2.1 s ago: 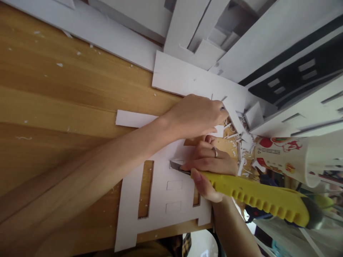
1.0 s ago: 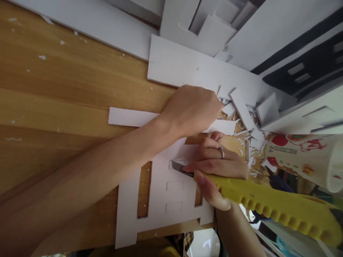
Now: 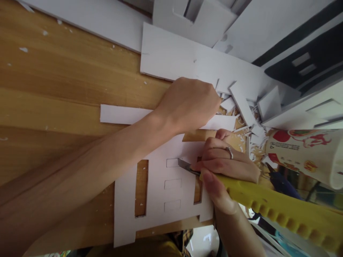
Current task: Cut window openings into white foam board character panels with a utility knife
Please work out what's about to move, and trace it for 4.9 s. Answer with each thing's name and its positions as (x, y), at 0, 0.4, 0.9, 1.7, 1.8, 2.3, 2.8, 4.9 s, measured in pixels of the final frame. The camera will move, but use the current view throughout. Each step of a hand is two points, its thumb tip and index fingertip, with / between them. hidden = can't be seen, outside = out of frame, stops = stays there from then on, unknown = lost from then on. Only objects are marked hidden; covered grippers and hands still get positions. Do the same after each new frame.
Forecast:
yellow utility knife: (263, 200) (264, 204) (257, 205) (253, 203) (252, 200) (247, 223) (230, 249) hidden
left hand: (214, 101)/(191, 110) (214, 100)/(192, 110) (214, 98)/(193, 109) (213, 99)/(196, 111) (211, 98)/(193, 110) (206, 100)/(192, 110) (222, 128)/(197, 111) unknown
right hand: (199, 168)/(197, 178) (205, 171)/(199, 178) (191, 175)/(184, 178) (188, 173)/(181, 175) (189, 172)/(183, 176) (188, 176)/(180, 179) (184, 203)/(176, 190) unknown

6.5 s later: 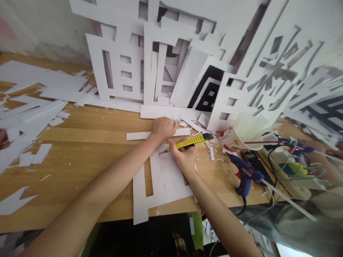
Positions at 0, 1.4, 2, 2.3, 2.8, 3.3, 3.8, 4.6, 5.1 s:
yellow utility knife: (188, 143) (192, 143) (197, 144) (197, 145) (197, 143) (197, 141) stops
right hand: (170, 140)/(177, 151) (175, 142)/(182, 149) (179, 142)/(185, 148) (180, 142)/(185, 148) (181, 141)/(187, 147) stops

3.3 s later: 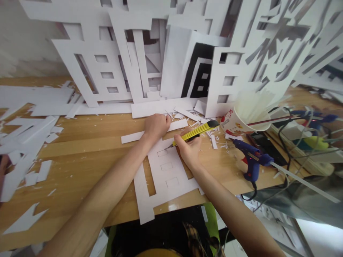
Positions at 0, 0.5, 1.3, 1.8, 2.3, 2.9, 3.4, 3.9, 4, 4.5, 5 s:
yellow utility knife: (193, 133) (193, 133) (194, 132) (195, 132) (185, 136) (184, 138) (185, 137) (192, 135) (193, 135) (188, 136) (185, 138)
right hand: (177, 135)/(183, 141) (177, 135)/(182, 140) (176, 133)/(184, 141) (176, 134)/(183, 141) (164, 137)/(173, 145) (163, 139)/(173, 146) (166, 138)/(175, 145) (173, 136)/(179, 143) (173, 136)/(180, 142) (168, 134)/(178, 144) (163, 138)/(173, 146)

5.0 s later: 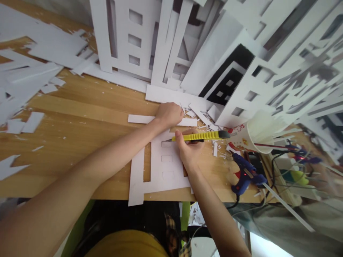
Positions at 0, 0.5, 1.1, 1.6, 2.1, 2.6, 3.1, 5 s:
yellow utility knife: (198, 136) (195, 137) (195, 137) (192, 138) (199, 138) (203, 137) (206, 137) (196, 129)
right hand: (177, 129)/(182, 141) (174, 131)/(179, 140) (177, 132)/(179, 135) (192, 122)/(197, 139) (199, 125)/(203, 139) (201, 123)/(206, 140) (200, 125)/(208, 140) (180, 120)/(192, 133)

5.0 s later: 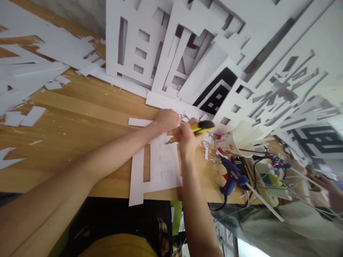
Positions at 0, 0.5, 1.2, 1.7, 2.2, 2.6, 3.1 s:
yellow utility knife: (192, 131) (195, 131) (190, 133) (193, 140) (240, 170) (217, 173) (197, 157)
white foam board character panel: (163, 156) (163, 156) (163, 156) (166, 157) (165, 161) (162, 162) (161, 161)
left hand: (178, 119)/(175, 123) (177, 118)/(175, 123) (177, 119)/(174, 123) (181, 117)/(173, 122) (173, 117)/(170, 120) (196, 137)/(190, 137) (193, 140)/(186, 142)
right hand: (179, 122)/(189, 134) (179, 124)/(189, 135) (178, 124)/(188, 135) (178, 130)/(185, 143) (273, 159)/(251, 152) (230, 160)/(212, 176) (206, 151)/(197, 166)

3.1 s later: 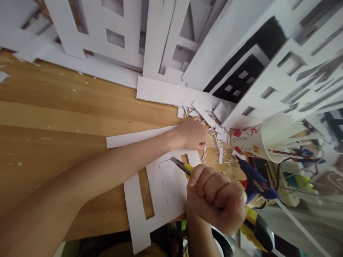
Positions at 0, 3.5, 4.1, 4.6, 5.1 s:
yellow utility knife: (219, 198) (191, 182) (189, 185) (190, 184) (192, 179)
right hand: (237, 196)/(218, 209) (212, 202)/(206, 219) (209, 200)/(204, 223) (214, 200)/(211, 222) (218, 188)/(216, 214)

